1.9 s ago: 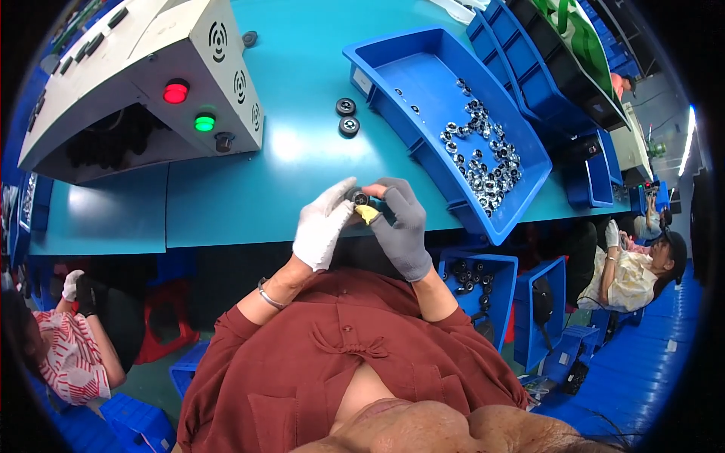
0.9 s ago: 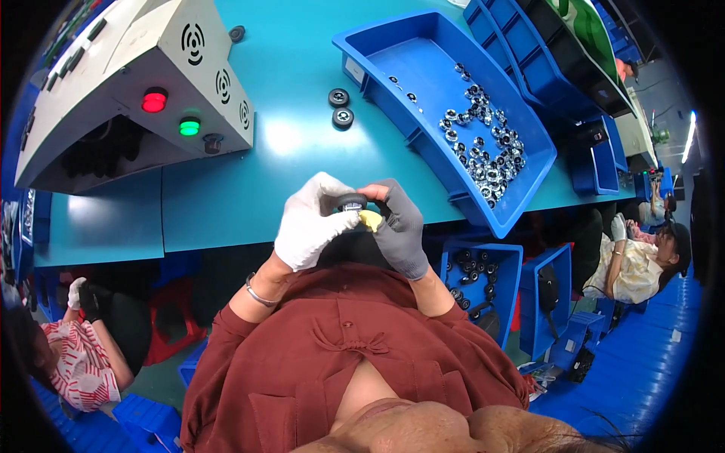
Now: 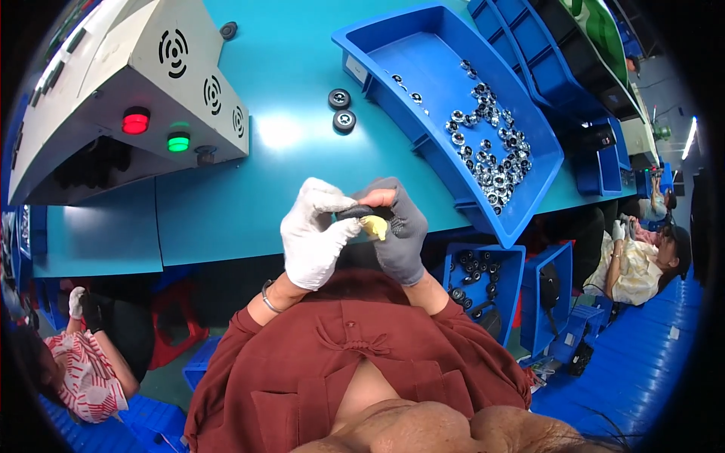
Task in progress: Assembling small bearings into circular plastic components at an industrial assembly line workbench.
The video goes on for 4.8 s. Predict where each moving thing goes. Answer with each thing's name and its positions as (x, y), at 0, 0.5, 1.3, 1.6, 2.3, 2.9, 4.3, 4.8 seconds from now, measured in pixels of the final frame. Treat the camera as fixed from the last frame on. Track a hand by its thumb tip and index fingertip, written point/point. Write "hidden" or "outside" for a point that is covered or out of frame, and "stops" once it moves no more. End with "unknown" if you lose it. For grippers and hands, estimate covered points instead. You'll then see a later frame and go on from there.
black toy wheel tire: (356, 212) (347, 181) (347, 192) (347, 192) (349, 188) (356, 194) (363, 205) (348, 193)
small chrome hub: hidden hidden hidden hidden (347, 188) (355, 195) stops
left hand: (362, 225)/(350, 207) (336, 182)/(333, 172) (357, 196)/(351, 191) (359, 202)/(355, 193) (350, 196)/(349, 186) (350, 200)/(350, 186) (341, 191)/(369, 190) (358, 202)/(351, 181)
right hand: (353, 224)/(357, 205) (355, 200)/(354, 173) (378, 209)/(365, 187) (371, 197)/(359, 182) (374, 201)/(362, 179) (377, 199)/(361, 183) (370, 222)/(364, 192) (380, 204)/(372, 178)

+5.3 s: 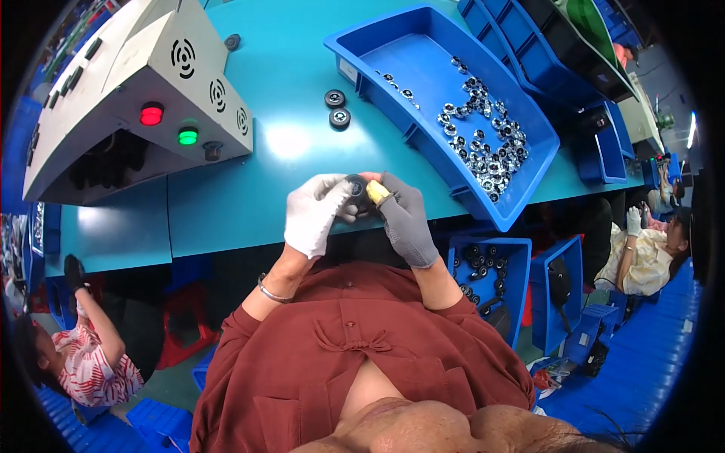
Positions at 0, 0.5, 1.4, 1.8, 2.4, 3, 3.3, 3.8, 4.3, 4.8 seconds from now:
black toy wheel tire: (355, 188) (354, 182) (341, 133) (339, 146) (314, 138) stops
black toy wheel with chrome hub: (334, 99) (334, 99) (334, 99) (334, 99) (334, 99) (334, 99) (331, 95) (324, 109) stops
black toy wheel tire: hidden hidden hidden (175, 159) (219, 190) (229, 195) (231, 194) (224, 196) (312, 190) (392, 178)
small chrome hub: (355, 188) (354, 183) hidden hidden (314, 137) stops
left hand: (347, 183)/(350, 180) (346, 178)/(349, 172) (175, 129)/(173, 123) (181, 161)/(175, 157) (226, 201)/(220, 196) (234, 206)/(224, 200) (237, 203)/(227, 198) (233, 205)/(223, 198) (302, 194)/(313, 181) (368, 171)/(394, 173)
right hand: (377, 196)/(358, 182) (369, 200)/(358, 170) (346, 136)/(349, 123) (340, 153)/(346, 134) (356, 128)/(350, 109) (372, 120)/(364, 106) (340, 97)/(335, 87) (333, 110)/(342, 103) (480, 133)/(482, 127) (488, 133)/(484, 118)

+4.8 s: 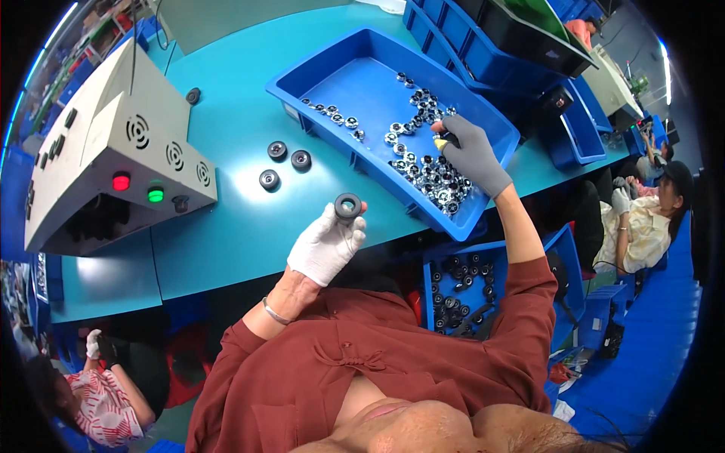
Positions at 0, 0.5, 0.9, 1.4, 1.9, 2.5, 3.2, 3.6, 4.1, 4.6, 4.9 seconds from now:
black toy wheel tire: (348, 206) (355, 207) (319, 220) (298, 224) (307, 215) (301, 219) (308, 235) (284, 191) (300, 213) (302, 216) (308, 222)
small chrome hub: hidden (443, 152) (407, 182) (317, 226) (318, 214) (317, 226) (316, 242) (312, 234) (307, 226) (304, 218) (305, 218)
left hand: (324, 203)/(350, 201) (330, 204)/(358, 199) (317, 229)/(321, 215) (304, 238)/(286, 211) (305, 227)/(301, 208) (307, 223)/(312, 213) (324, 248)/(313, 223) (289, 197)/(283, 180) (305, 216)/(302, 202) (305, 220)/(304, 208) (315, 225)/(311, 217)
right hand: (443, 144)/(438, 130) (453, 160)/(445, 145) (421, 192)/(408, 174) (335, 231)/(316, 215) (323, 225)/(320, 203) (330, 235)/(307, 214) (318, 244)/(317, 220) (305, 202)/(293, 183) (322, 223)/(307, 205) (324, 228)/(311, 208) (327, 228)/(315, 210)

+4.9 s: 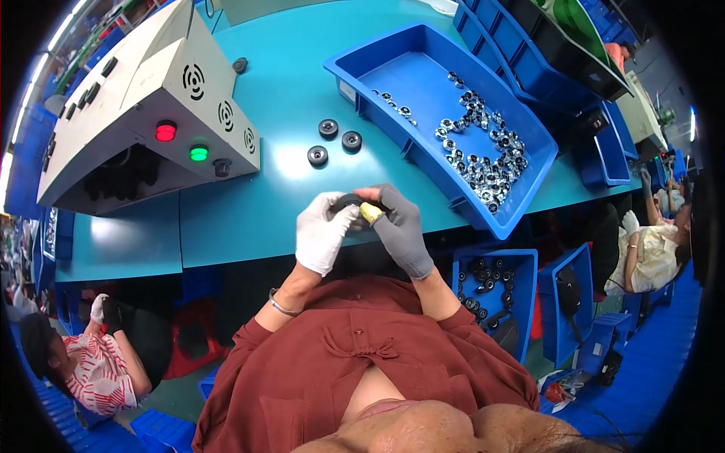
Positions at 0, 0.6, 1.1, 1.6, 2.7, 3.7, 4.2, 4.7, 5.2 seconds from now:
black toy wheel tire: (350, 204) (347, 203) (349, 200) (356, 206) (369, 216) (375, 211) (377, 212) (378, 210) (378, 169)
small chrome hub: (347, 200) (349, 200) (350, 201) (356, 205) (370, 214) hidden hidden (378, 210) (373, 180)
left hand: (357, 208)/(353, 200) (353, 208)/(349, 197) (347, 205)/(344, 189) (351, 208)/(343, 185) (348, 203)/(375, 204) (372, 213)/(374, 214) (376, 216)/(377, 209) (368, 207)/(375, 215) (241, 199)/(233, 188)
right hand: (369, 212)/(359, 192) (365, 209)/(356, 191) (369, 204)/(355, 188) (361, 222)/(360, 194) (372, 230)/(367, 205) (393, 208)/(377, 208) (391, 221)/(378, 206) (391, 220)/(378, 193) (388, 174)/(382, 154)

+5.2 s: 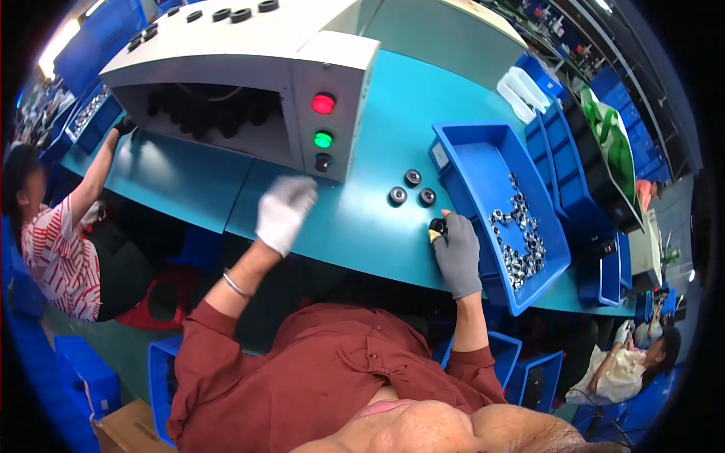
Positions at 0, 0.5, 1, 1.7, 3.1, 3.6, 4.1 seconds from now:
black toy wheel tire: (437, 226) (432, 209) stops
black toy wheel tire: hidden hidden hidden hidden (267, 132) (345, 216) (408, 248)
small chrome hub: (429, 233) (432, 208) stops
left hand: (315, 197)/(310, 184) (253, 127)/(254, 114) (270, 118)/(266, 111) (310, 120)/(311, 107) (273, 131)/(268, 124) (325, 211)/(345, 208) (389, 241)/(412, 241)
right hand: (442, 234)/(444, 216) (491, 227)/(498, 216) (517, 228)/(521, 222) (498, 229)/(501, 214) (497, 229)/(500, 220) (494, 228)/(495, 225) (504, 247)/(502, 243)

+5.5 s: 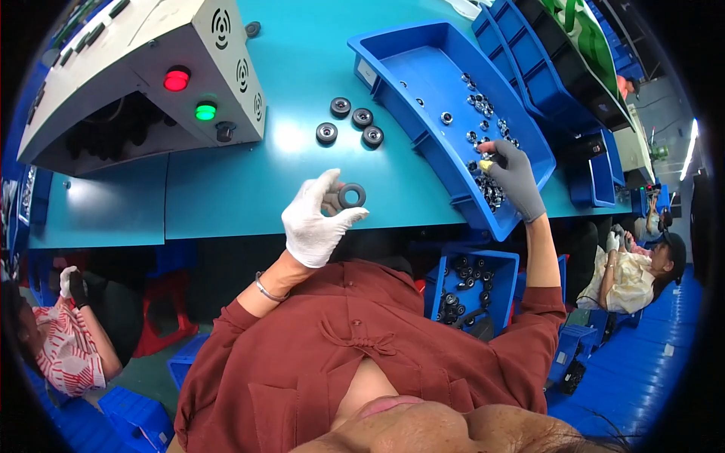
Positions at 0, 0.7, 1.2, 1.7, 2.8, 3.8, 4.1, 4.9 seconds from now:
black toy wheel tire: (351, 196) (342, 201) (337, 195) (345, 185) (354, 192) (351, 165) (304, 282) hidden
small chrome hub: (485, 156) (362, 201) (374, 194) (385, 188) (374, 184) hidden hidden hidden
left hand: (364, 212)/(337, 169) (353, 218)/(330, 183) (344, 209)/(330, 175) (332, 189)/(351, 167) (336, 183)/(352, 172) (348, 167)/(352, 151) (304, 271)/(313, 259) (289, 266)/(287, 264)
right hand: (488, 165)/(482, 152) (372, 207)/(357, 191) unknown

